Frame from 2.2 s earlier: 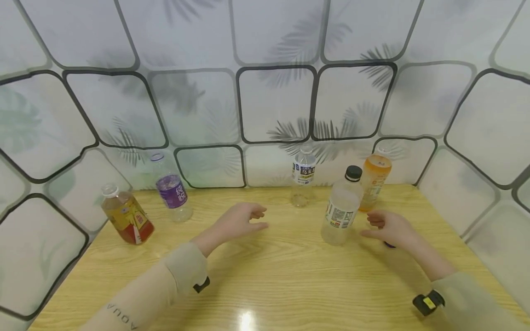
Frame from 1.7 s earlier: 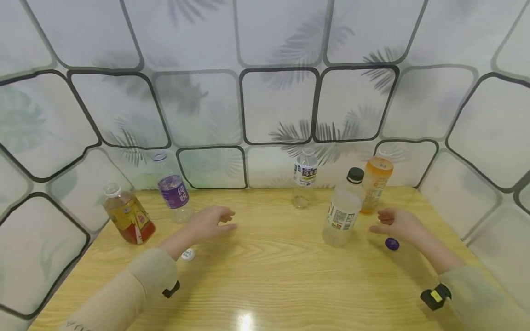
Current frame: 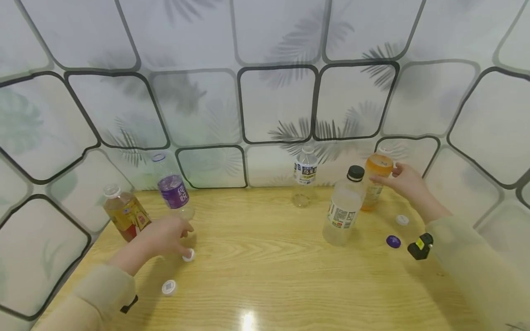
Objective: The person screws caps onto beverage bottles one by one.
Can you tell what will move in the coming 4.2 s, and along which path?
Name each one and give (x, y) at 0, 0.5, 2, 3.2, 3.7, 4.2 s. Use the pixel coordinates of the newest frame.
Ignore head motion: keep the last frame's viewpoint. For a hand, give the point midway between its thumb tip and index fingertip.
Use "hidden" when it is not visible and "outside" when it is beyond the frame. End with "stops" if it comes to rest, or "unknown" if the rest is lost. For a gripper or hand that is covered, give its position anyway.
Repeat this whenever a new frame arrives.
orange drink bottle: (376, 178) (375, 177) (382, 164) (398, 120) (371, 133) (331, 162)
left hand: (193, 244) (191, 253) stops
right hand: (384, 168) (375, 170) (378, 161) (393, 122) (364, 133) (325, 162)

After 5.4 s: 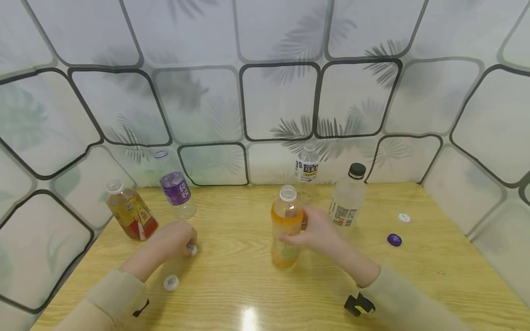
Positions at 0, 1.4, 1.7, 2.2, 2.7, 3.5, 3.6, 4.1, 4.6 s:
white bottle cap with green print: (193, 248) (189, 246) (191, 235) (199, 221) (214, 203) (253, 188) (257, 188) (278, 188) (287, 194)
left hand: (192, 252) (189, 250) (190, 240) (203, 225) (215, 210) (254, 193) (259, 192) (277, 193) (284, 199)

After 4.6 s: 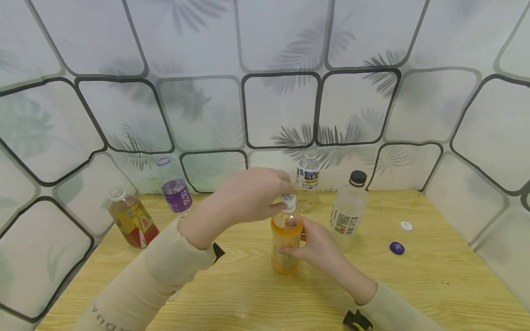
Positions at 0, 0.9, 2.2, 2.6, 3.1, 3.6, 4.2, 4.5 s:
left hand: (286, 205) (292, 202) (295, 199) (296, 202) (297, 196) (298, 204) (297, 202) (296, 198)

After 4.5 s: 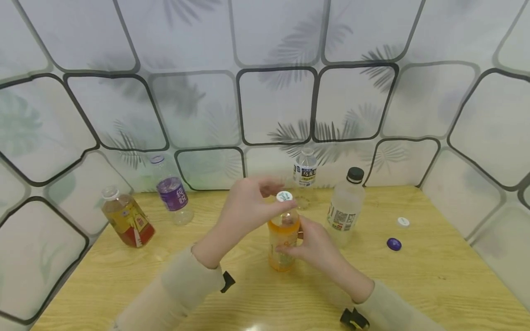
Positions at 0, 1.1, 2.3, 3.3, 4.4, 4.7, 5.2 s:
left hand: (293, 196) (289, 200) (292, 193) (293, 200) (293, 203) (292, 204) (288, 212)

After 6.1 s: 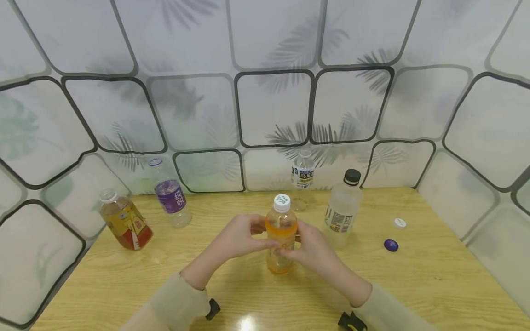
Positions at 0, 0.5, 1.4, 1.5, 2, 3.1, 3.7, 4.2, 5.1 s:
orange drink bottle: (281, 237) (281, 238) (282, 237) (283, 235) (289, 224) (304, 211) (307, 211) stops
white bottle cap with green print: (282, 201) (282, 202) (284, 202) (285, 201) (292, 191) (307, 177) (311, 179) stops
left hand: (278, 233) (278, 235) (279, 235) (280, 233) (287, 224) (302, 211) (306, 212) stops
right hand: (277, 237) (277, 238) (284, 245) (285, 244) (293, 237) (312, 220) (315, 222) stops

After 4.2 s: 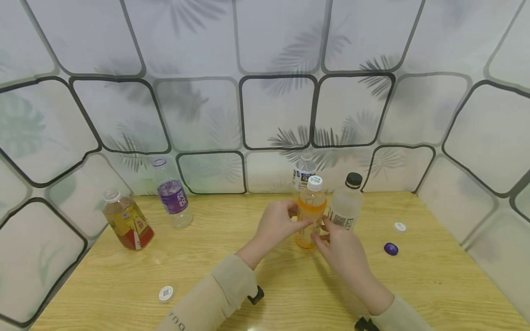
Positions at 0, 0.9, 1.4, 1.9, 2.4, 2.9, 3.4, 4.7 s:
left hand: (308, 216) (309, 216) (309, 216) (307, 215) (302, 213) (295, 213) (282, 214) (210, 215)
right hand: (317, 226) (318, 224) (319, 223) (321, 218) (324, 206) (326, 190) (328, 175) (316, 140)

